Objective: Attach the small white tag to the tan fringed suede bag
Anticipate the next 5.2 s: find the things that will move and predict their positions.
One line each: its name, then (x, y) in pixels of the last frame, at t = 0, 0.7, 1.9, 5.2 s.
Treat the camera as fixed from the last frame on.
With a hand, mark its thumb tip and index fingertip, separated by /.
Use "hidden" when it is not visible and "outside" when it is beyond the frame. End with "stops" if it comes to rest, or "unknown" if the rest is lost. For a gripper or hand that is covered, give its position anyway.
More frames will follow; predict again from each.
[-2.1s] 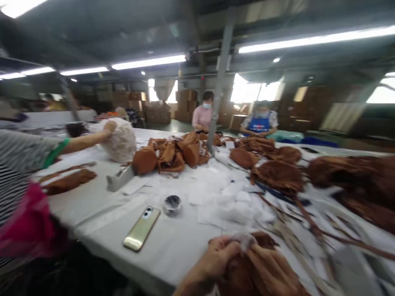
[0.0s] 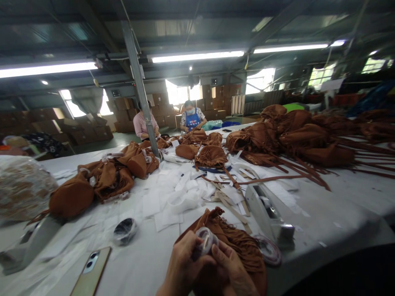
tan fringed suede bag: (228, 249) (230, 253) (236, 261) (224, 242)
coiled strap in white wrap: (204, 242) (207, 245) (193, 241) (189, 239)
left hand: (207, 255)/(201, 250) (208, 255)/(209, 249) (188, 232)/(194, 238) (183, 232)/(190, 244)
right hand: (212, 247)/(202, 237) (215, 246)/(210, 239) (198, 231)/(194, 226) (225, 191)/(228, 192)

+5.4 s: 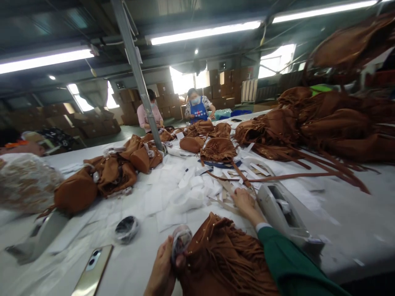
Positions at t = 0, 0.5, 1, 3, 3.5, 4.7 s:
tan fringed suede bag: (225, 261) (219, 269) (223, 283) outside (216, 291) outside
coiled strap in white wrap: (181, 244) (178, 240) (182, 249) (209, 255) (204, 255) (200, 277)
small white paper tag strip: (227, 187) (213, 211) (196, 252) (199, 239) (196, 241) (191, 253)
left hand: (172, 235)/(182, 246) (169, 230)/(179, 238) (174, 240)/(184, 253) (204, 270)/(214, 268) (203, 278)/(206, 253) (196, 279)/(200, 276)
right hand: (232, 195)/(234, 195) (222, 215)/(219, 221) (201, 252)/(202, 265) (211, 266)/(201, 250) (210, 255)/(208, 241) (202, 274)/(206, 256)

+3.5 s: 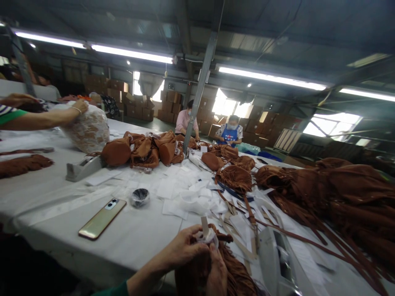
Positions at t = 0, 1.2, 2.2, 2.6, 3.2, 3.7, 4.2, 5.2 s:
tan fringed suede bag: (210, 267) (200, 274) (199, 280) (200, 284) (200, 283) (204, 288) (199, 287) (197, 291)
coiled strap in white wrap: (209, 240) (205, 249) (198, 253) (202, 249) (201, 253) (206, 267) (201, 258) (201, 264)
small white paper tag strip: (206, 228) (203, 231) (201, 230) (206, 240) (203, 240) (209, 262) (203, 243) (202, 245)
left hand: (210, 247)/(214, 237) (205, 246)/(203, 250) (205, 242)/(203, 247) (207, 255)/(198, 262) (205, 256)/(206, 259) (203, 273)/(206, 273) (205, 260)/(202, 266) (200, 249)/(196, 260)
right hand: (213, 243)/(208, 238) (207, 248)/(211, 240) (205, 264)/(196, 260) (206, 252)/(202, 246) (206, 251)/(207, 245) (207, 254)/(203, 255) (206, 264)/(202, 251) (206, 266)/(200, 250)

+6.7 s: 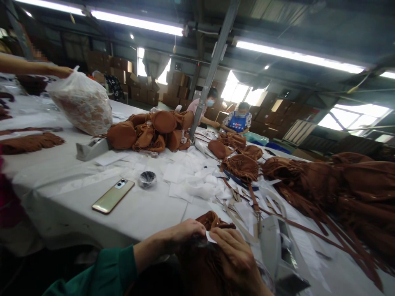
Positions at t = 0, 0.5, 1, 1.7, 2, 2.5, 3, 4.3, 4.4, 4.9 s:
tan fringed suede bag: (207, 266) (210, 263) (210, 260) (224, 269) (226, 267) (226, 264) (229, 267) (222, 262) (221, 258) (224, 257)
coiled strap in white wrap: (204, 240) (204, 234) (203, 231) (201, 233) (199, 233) (197, 232) (197, 231) (205, 232) stops
small white paper tag strip: (210, 237) (208, 232) (206, 228) (205, 231) (201, 231) (199, 230) (199, 229) (208, 229) (207, 230) (206, 233)
left hand: (209, 233)/(204, 239) (211, 227)/(204, 235) (209, 221)/(209, 232) (210, 237)/(210, 239) (204, 233)/(201, 237) (200, 231)/(199, 230) (200, 229)/(200, 230) (212, 234)/(209, 236) (212, 235)/(208, 238) (212, 239)/(208, 241)
right hand: (220, 242)/(208, 233) (213, 237)/(208, 224) (210, 229)/(207, 219) (265, 242)/(262, 231) (318, 278)/(308, 282) (304, 273)/(300, 274) outside (233, 272)/(230, 276) (223, 261)/(220, 268) (209, 240)/(205, 249)

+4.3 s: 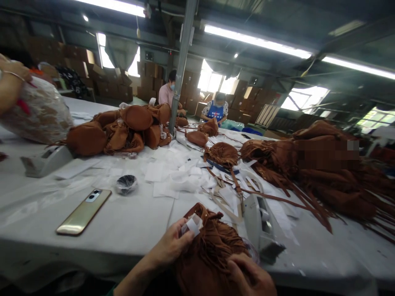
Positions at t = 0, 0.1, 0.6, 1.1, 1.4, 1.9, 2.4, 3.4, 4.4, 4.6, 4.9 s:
tan fringed suede bag: (210, 253) (209, 250) (211, 248) (212, 247) (214, 247) (216, 249) (218, 250) (220, 253) stops
coiled strap in white wrap: (191, 228) (190, 228) (190, 230) (187, 228) (183, 227) (184, 227) (181, 231) (188, 228) (184, 232) (188, 230) (196, 241)
small white paper tag strip: (194, 224) (193, 225) (192, 229) (189, 227) (184, 225) (185, 226) (182, 227) (189, 227) (186, 227) (189, 227) (192, 242)
left hand: (197, 229)/(196, 230) (197, 230)/(195, 232) (198, 234)/(195, 235) (190, 231)/(188, 236) (180, 220)/(181, 231) (181, 222)/(185, 235) (176, 224)/(181, 243) (185, 235)/(190, 220) (182, 230)/(185, 221) (186, 233)/(187, 218) (192, 246)/(189, 222)
right hand: (222, 260)/(219, 263) (211, 253)/(209, 260) (195, 235)/(193, 244) (190, 229)/(189, 245) (184, 232)/(181, 237) (187, 230)/(184, 235) (185, 230)/(184, 232) (191, 235)/(200, 220) (186, 245)/(194, 229) (183, 247)/(196, 225) unknown

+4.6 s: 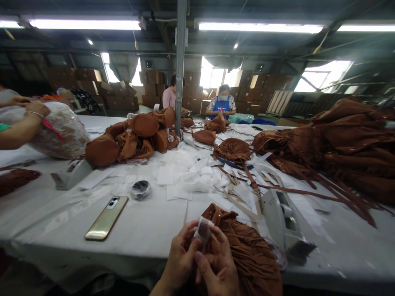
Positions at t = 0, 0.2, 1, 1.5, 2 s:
coiled strap in white wrap: (202, 233) (212, 243) (198, 235) (199, 237) (201, 237)
small white paper tag strip: (203, 229) (208, 245) (192, 239) (194, 236) (196, 238)
left hand: (201, 236)/(201, 220) (208, 248)/(203, 224) (193, 222)/(201, 227) (196, 225)/(204, 232) (197, 227)/(203, 235)

